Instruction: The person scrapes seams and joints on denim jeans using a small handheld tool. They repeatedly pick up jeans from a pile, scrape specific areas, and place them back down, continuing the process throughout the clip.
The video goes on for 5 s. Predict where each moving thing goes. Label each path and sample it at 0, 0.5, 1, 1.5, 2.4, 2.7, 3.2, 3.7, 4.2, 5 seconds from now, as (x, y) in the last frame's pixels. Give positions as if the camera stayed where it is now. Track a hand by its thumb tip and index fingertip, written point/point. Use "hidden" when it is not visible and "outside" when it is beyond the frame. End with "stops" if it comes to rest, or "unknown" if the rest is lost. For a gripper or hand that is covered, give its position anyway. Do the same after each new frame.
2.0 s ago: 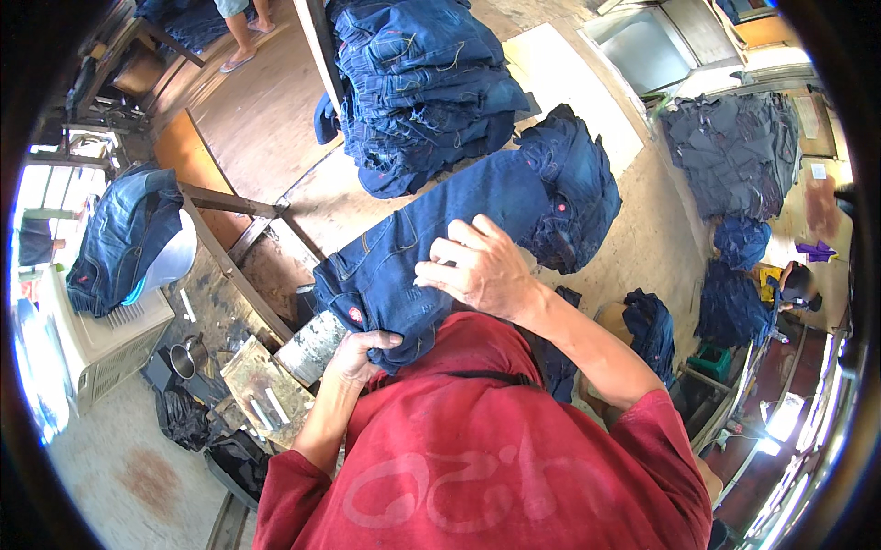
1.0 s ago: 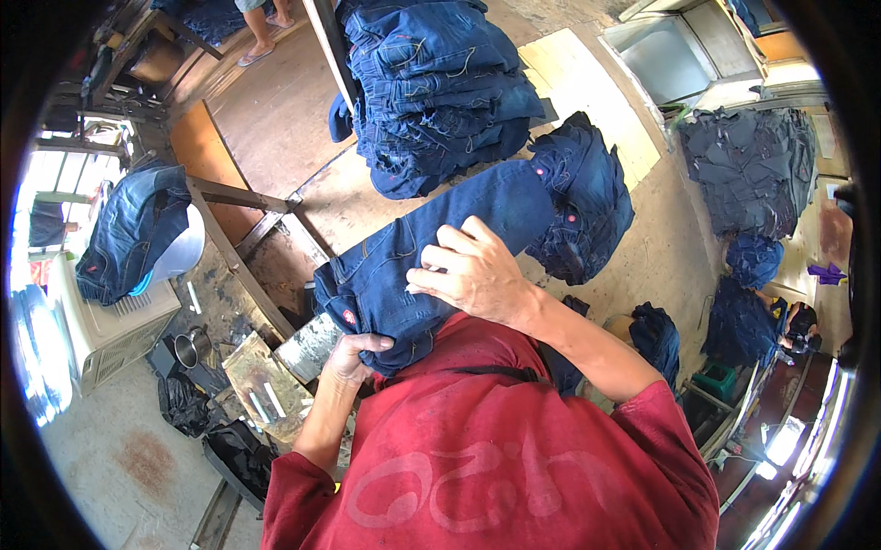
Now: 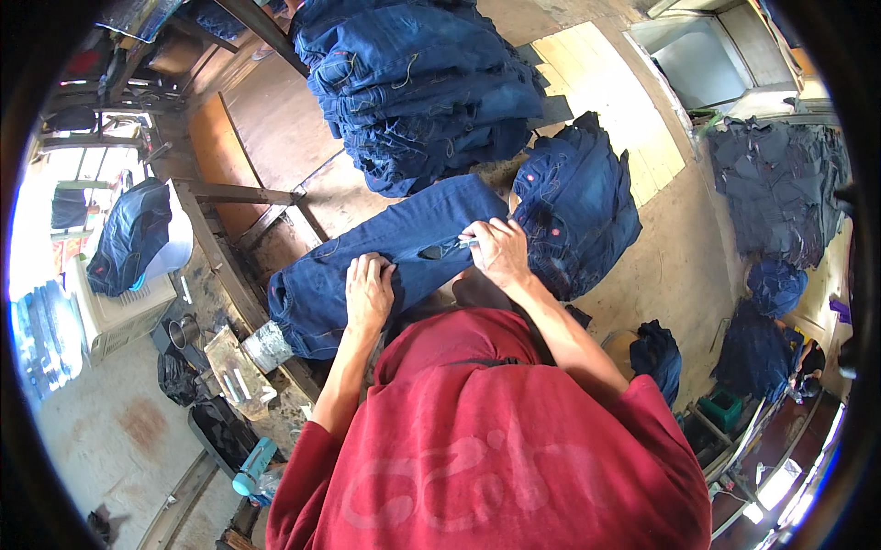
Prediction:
blue denim jeans: (385, 247) (384, 256) (383, 255) (384, 256) (429, 238) (481, 196) (399, 253) (370, 269) (382, 250) (383, 264)
small metal scraping tool: (467, 241) (473, 240) (471, 246) (465, 247) (572, 160) (514, 255) (389, 344) (403, 287) (356, 261) (375, 286)
left hand: (389, 267)/(383, 265) (435, 249)/(436, 254) (428, 257)/(432, 267) (411, 275)/(418, 278) (414, 326)/(401, 315) (425, 177)/(457, 172) (363, 347)/(360, 336) (344, 232)/(319, 206) (384, 198)/(364, 212) (380, 193)/(369, 209)
right hand: (468, 240)/(467, 235) (454, 242)/(461, 243) (453, 250)/(462, 249) (455, 251)/(460, 249) (547, 158)/(557, 167) (494, 257)/(518, 239) (380, 365)/(381, 347) (401, 290)/(399, 273) (359, 270)/(356, 265) (379, 298)/(375, 289)

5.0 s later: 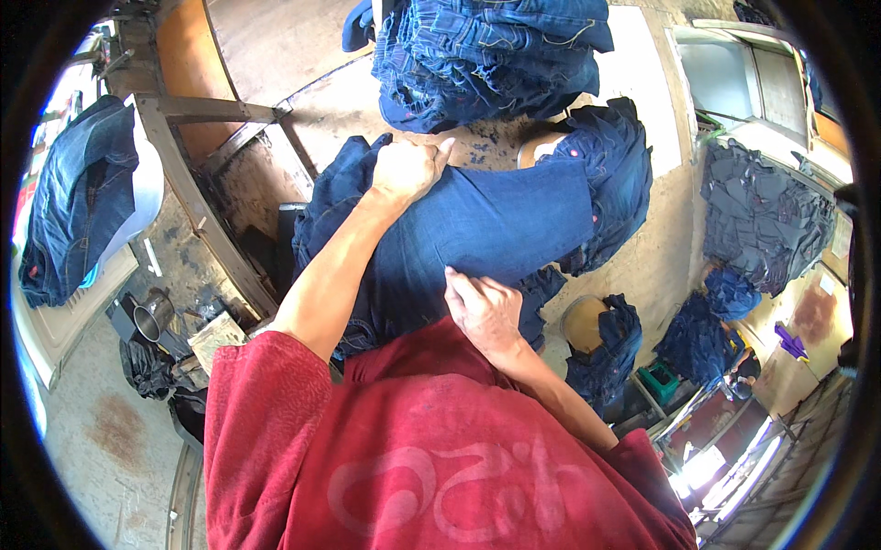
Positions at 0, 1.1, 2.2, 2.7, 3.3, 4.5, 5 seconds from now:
blue denim jeans: (440, 234) (446, 232) (436, 220) (425, 218) (426, 225) (445, 221) (445, 211)
small metal scraping tool: (449, 271) (453, 263) (473, 248) (495, 256) (495, 270) (508, 256) (593, 207)
left hand: (453, 148)/(426, 161) (452, 144)/(425, 165) (399, 290)/(393, 287) (461, 281)/(457, 281) (454, 288)/(449, 299) (408, 323)/(413, 274) (284, 233)/(278, 217)
right hand: (451, 285)/(450, 275) (455, 271)/(457, 272) (471, 248)/(477, 245) (468, 259)/(471, 257) (472, 277)/(477, 272) (503, 263)/(511, 254) (577, 185)/(583, 199)

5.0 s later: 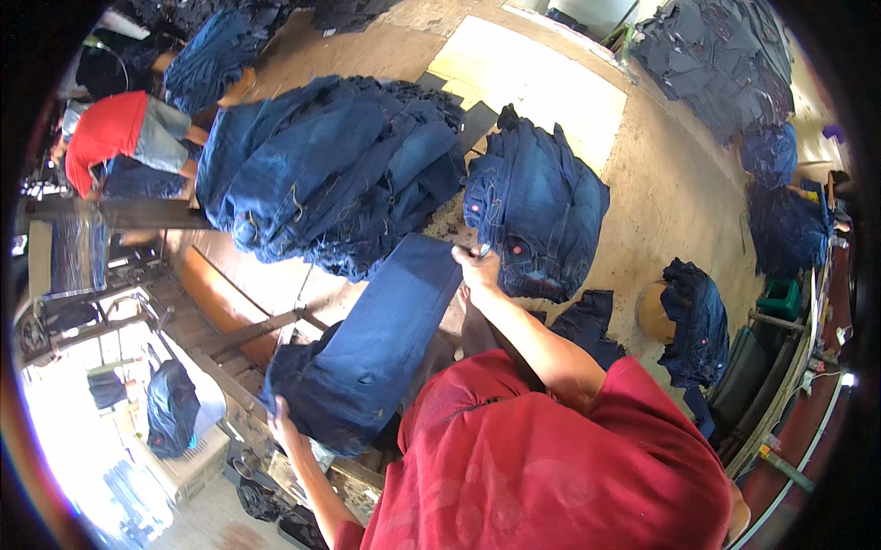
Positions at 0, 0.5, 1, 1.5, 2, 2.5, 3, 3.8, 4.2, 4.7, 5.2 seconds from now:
blue denim jeans: (379, 337) (499, 149) (259, 129) (320, 160) (306, 174) stops
blue denim jeans: (548, 209) (548, 209) (548, 209) (546, 211) (533, 193) (390, 351) (385, 352) (433, 268) (384, 322) (430, 267) (373, 357)
small metal scraping tool: (482, 252) (694, 111) (556, 166) (563, 251) (552, 231) (513, 254) (485, 270) hidden hidden (504, 160) (443, 308)
left hand: (278, 397)/(279, 389) (386, 149)/(360, 128) (210, 215)/(180, 197) (265, 228)/(243, 213) (495, 205)/(529, 211) (311, 424)/(317, 416) (310, 412)/(299, 403) (434, 312)/(418, 285) (494, 294)/(480, 264) (466, 310)/(441, 285) (368, 373)/(320, 351)
right hand: (452, 249)/(467, 254) (685, 77)/(690, 91) (537, 181)/(550, 179) (557, 264)/(564, 251) (535, 238)/(547, 224) (417, 402)/(428, 387) (466, 234)/(472, 252) (520, 142)/(525, 151) (368, 340)/(378, 339) (451, 155)/(500, 176) (446, 316)/(444, 304)

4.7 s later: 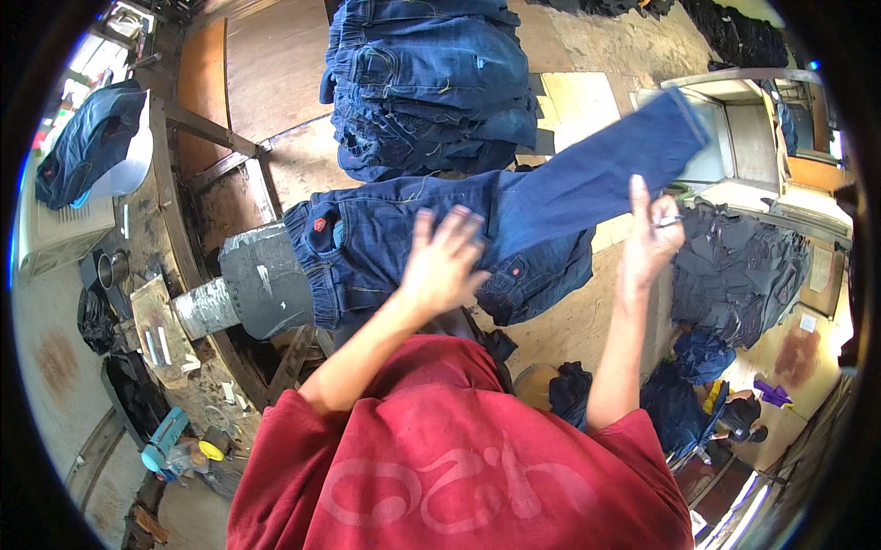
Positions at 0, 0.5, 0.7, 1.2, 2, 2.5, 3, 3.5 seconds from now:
blue denim jeans: (496, 220) (354, 248) (354, 255) (342, 250) (343, 243) stops
small metal scraping tool: (666, 221) (479, 261) (404, 270) (386, 251) (372, 263) (370, 234) (372, 226) (376, 237)
left hand: (479, 277)/(479, 240) (339, 262)/(311, 202) (384, 232)/(379, 202) (375, 220)/(372, 187) (377, 193)/(360, 190) stops
right hand: (640, 181)/(650, 224) (476, 269)/(483, 259) (400, 276)/(410, 255) (389, 264)/(388, 251) (369, 273)/(371, 259) (370, 248)/(371, 242) (371, 234)/(372, 239) (375, 242)/(379, 243)

